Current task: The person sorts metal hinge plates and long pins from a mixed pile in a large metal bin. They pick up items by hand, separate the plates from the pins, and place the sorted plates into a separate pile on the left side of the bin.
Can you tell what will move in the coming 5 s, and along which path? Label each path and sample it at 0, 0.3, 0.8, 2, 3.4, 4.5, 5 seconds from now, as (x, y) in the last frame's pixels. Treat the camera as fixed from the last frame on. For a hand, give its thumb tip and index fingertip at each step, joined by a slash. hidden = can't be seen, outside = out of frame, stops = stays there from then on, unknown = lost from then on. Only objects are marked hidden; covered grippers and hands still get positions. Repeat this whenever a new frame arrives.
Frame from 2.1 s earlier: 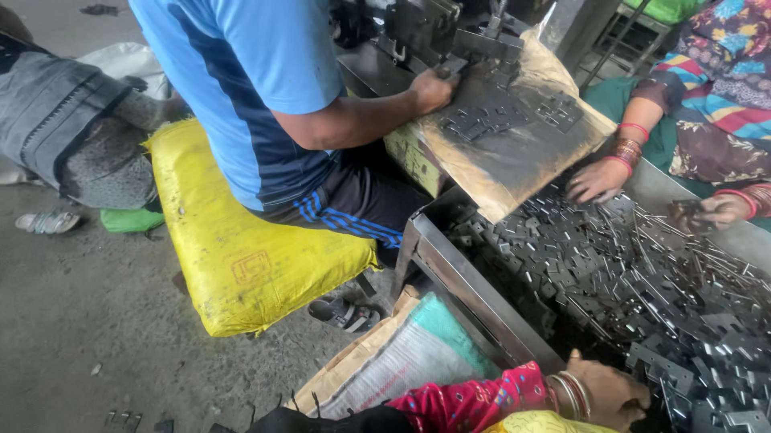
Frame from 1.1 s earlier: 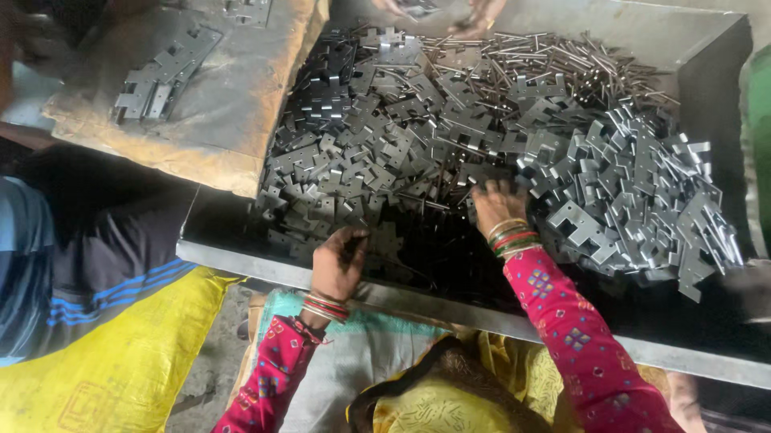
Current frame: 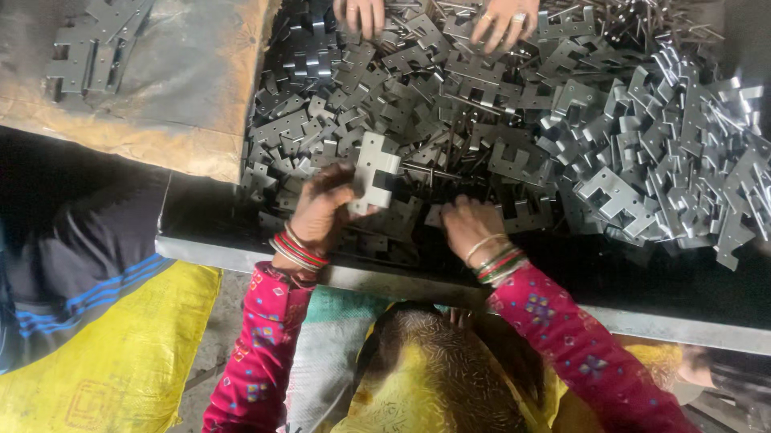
notched steel hinge plate: (438, 216) (522, 197) (465, 212) (141, 72) hidden hidden hidden
tabbed steel hinge plate: (373, 173) (396, 199) (451, 215) (122, 77) hidden hidden hidden
notched steel hinge plate: hidden hidden hidden (586, 151) (573, 228) (431, 162) (300, 120)
tabbed steel hinge plate: hidden hidden hidden hidden (396, 161) (422, 165) (285, 120)
notched steel hinge plate: hidden hidden hidden hidden hidden (573, 232) (579, 255)
left hand: (352, 187)/(357, 171) (386, 186)/(386, 195) (463, 227)/(456, 195) (390, 205)/(394, 192) (378, 157)/(382, 155) (395, 195)/(409, 177) (173, 102)/(140, 66)
right hand: (449, 224)/(452, 212) (501, 190)/(503, 187) (482, 195)/(468, 188) (636, 167)/(652, 153) (587, 198)/(562, 190) (593, 232)/(614, 234) (607, 250)/(614, 238)

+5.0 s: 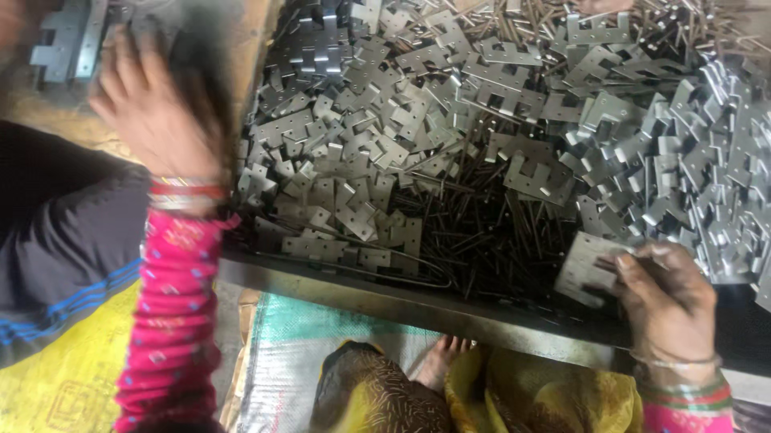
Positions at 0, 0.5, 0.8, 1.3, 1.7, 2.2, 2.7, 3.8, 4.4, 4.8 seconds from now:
notched steel hinge plate: (313, 108) (164, 50) (164, 50) (164, 50) (164, 50) (164, 50) hidden hidden hidden hidden
tabbed steel hinge plate: (297, 106) (136, 42) (136, 42) (136, 42) (136, 42) (136, 42) hidden hidden hidden hidden
notched steel hinge plate: (596, 269) (621, 244) (497, 182) (607, 195) (555, 237) (442, 188) (184, 12) hidden hidden hidden
tabbed steel hinge plate: hidden hidden (417, 148) (413, 166) (427, 165) (435, 198) (177, 19) hidden hidden hidden
long metal pin: hidden hidden hidden (536, 175) (515, 254) hidden hidden hidden hidden hidden
notched steel hinge plate: hidden hidden hidden hidden hidden (525, 176) (562, 212) (441, 235) (574, 192) (448, 177)
tabbed steel hinge plate: hidden hidden hidden hidden hidden hidden hidden (401, 159) (388, 118) (439, 181)
left hand: (183, 82)/(150, 42) (417, 231)/(421, 219) (386, 166)/(388, 135) (373, 142)/(399, 141) (422, 174)/(426, 147) (418, 217)/(424, 183) (178, 60)/(168, 24) (386, 160)/(388, 137) (372, 139)/(381, 114) (436, 208)/(434, 170)
right hand: (628, 266)/(636, 253) (678, 218)/(635, 220) (502, 199)/(513, 188) (570, 185)/(578, 176) (545, 220)/(532, 211) (515, 192)/(534, 167) (557, 223)/(567, 205) (458, 238)/(456, 229) (592, 177)/(564, 169) (461, 211)/(461, 186)

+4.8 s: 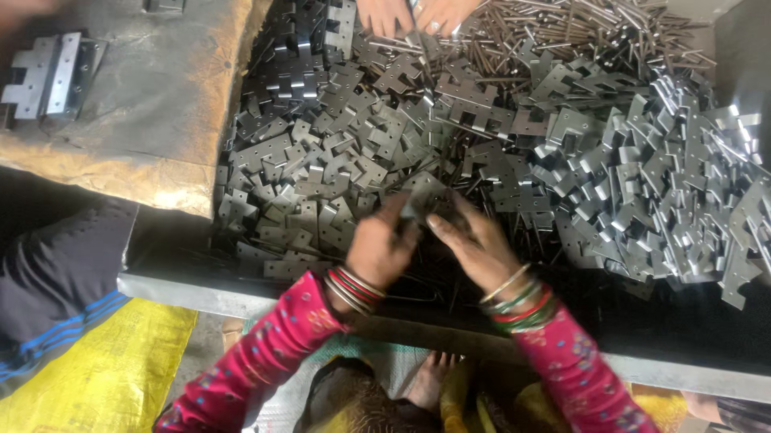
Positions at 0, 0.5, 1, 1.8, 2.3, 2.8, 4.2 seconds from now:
notched steel hinge plate: (424, 198) (313, 117) (137, 96) hidden hidden hidden hidden
tabbed steel hinge plate: (416, 202) (304, 124) (111, 94) hidden hidden hidden hidden
notched steel hinge plate: hidden (509, 193) (481, 215) (433, 228) (534, 209) (407, 186) (147, 90)
tabbed steel hinge plate: hidden hidden hidden (395, 187) (386, 165) (400, 193) (122, 88)
left hand: (414, 228)/(410, 192) (280, 176)/(289, 144) (259, 149)/(249, 120) (386, 193)/(384, 183) (379, 163)/(384, 157) (391, 203)/(391, 172) (394, 161)/(394, 149)
right hand: (439, 230)/(438, 205) (526, 182)/(525, 175) (522, 210)/(513, 201) (441, 245)/(447, 237) (527, 181)/(509, 179) (460, 175)/(474, 161) (546, 175)/(538, 152)

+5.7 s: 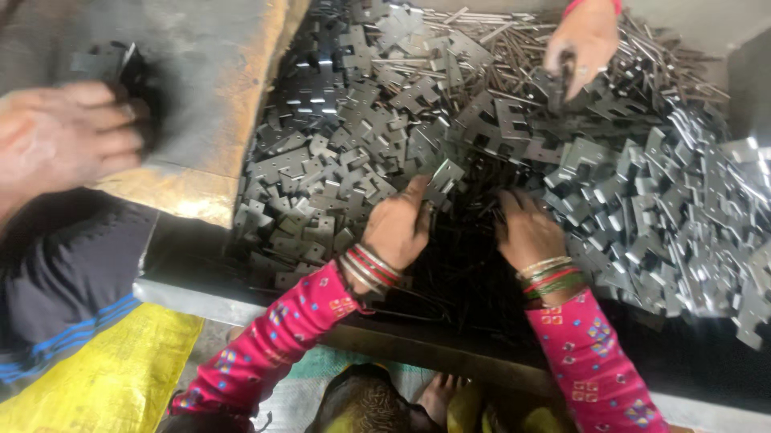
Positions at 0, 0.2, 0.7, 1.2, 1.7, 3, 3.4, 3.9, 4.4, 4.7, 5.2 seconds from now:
notched steel hinge plate: (443, 183) (381, 144) (197, 85) (156, 90) (156, 90) hidden hidden hidden hidden hidden hidden
tabbed steel hinge plate: (436, 190) (373, 151) (252, 119) (131, 89) (131, 89) hidden hidden hidden hidden hidden hidden
notched steel hinge plate: hidden hidden (522, 192) (559, 148) (429, 196) (429, 177) (160, 59) (163, 95) stops
tabbed steel hinge plate: hidden hidden hidden hidden (388, 158) (420, 184) (296, 144) (137, 94) stops
notched steel hinge plate: hidden hidden hidden hidden hidden hidden (504, 156) (590, 150) (485, 177) (445, 187) (506, 184)
tabbed steel hinge plate: hidden hidden hidden hidden hidden hidden hidden hidden (377, 167) (381, 141) (408, 160)
left hand: (423, 208)/(426, 175) (341, 186)/(357, 157) (197, 107)/(160, 88) (349, 178)/(347, 181) (375, 170)/(370, 150) (404, 207)/(416, 174) (163, 101)/(145, 66) (369, 183)/(367, 175) (370, 159)/(366, 141) (349, 152)/(351, 122) (392, 154)/(400, 162)
right hand: (500, 225)/(502, 193) (520, 239)/(506, 202) (509, 215)/(520, 204) (590, 187)/(595, 162) (428, 214)/(437, 204) (507, 184)/(517, 190) (514, 157)/(501, 163) (589, 155)/(577, 143) (431, 229)/(424, 205) (435, 196)/(439, 187) (486, 170)/(475, 169)

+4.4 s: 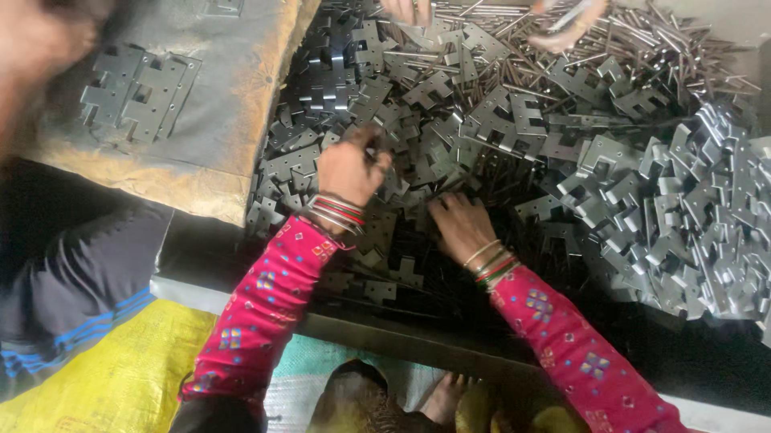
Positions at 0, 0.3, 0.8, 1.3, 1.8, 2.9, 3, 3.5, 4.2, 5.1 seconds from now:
notched steel hinge plate: (497, 180) (455, 190) (518, 187) (457, 179) (442, 183) (194, 31) (124, 21) (117, 89) stops
tabbed steel hinge plate: (385, 168) (389, 143) (415, 163) (446, 196) (435, 191) (183, 40) (115, 30) (90, 89) stops
notched steel hinge plate: hidden hidden hidden hidden hidden hidden hidden hidden (553, 173) (468, 183)
left hand: (379, 160)/(375, 142) (357, 153)/(359, 122) (400, 156)/(409, 164) (453, 210)/(445, 178) (427, 203)/(426, 180) (172, 77)/(177, 40) (99, 68)/(93, 34) (287, 123)/(288, 110) (422, 211)/(425, 195) (424, 186)/(427, 171)
right hand: (441, 231)/(434, 207) (445, 198)/(450, 189) (498, 172)/(487, 170) (463, 172)/(449, 164) (560, 165)/(595, 143) (466, 231)/(473, 209) (472, 238)/(466, 208) (469, 236)/(467, 208) (573, 160)/(557, 139) (480, 214)/(465, 186)

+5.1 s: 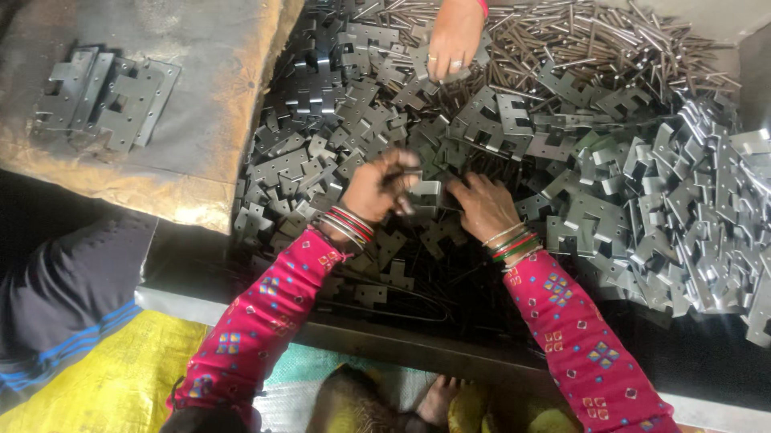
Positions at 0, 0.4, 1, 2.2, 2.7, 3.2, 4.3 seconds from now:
notched steel hinge plate: (455, 180) (546, 155) (475, 177) (230, 55) (159, 105) (159, 105) hidden
tabbed steel hinge plate: (422, 192) (405, 133) (426, 186) (223, 64) (132, 106) (132, 106) hidden
long metal pin: hidden (498, 171) (461, 214) hidden hidden hidden hidden
notched steel hinge plate: hidden hidden hidden hidden (476, 205) (560, 179) (537, 164)
tabbed steel hinge plate: hidden hidden hidden hidden hidden (432, 146) (416, 168)
left hand: (411, 185)/(414, 169) (395, 153)/(383, 114) (425, 198)/(417, 189) (220, 103)/(207, 75) (336, 150)/(338, 142) (433, 186)/(444, 167) (400, 157)/(404, 156)
right hand: (468, 211)/(452, 184) (533, 139)/(531, 136) (459, 188)/(454, 183) (431, 260)/(438, 233) (472, 212)/(481, 194) (558, 158)/(539, 160) (511, 170)/(511, 161)

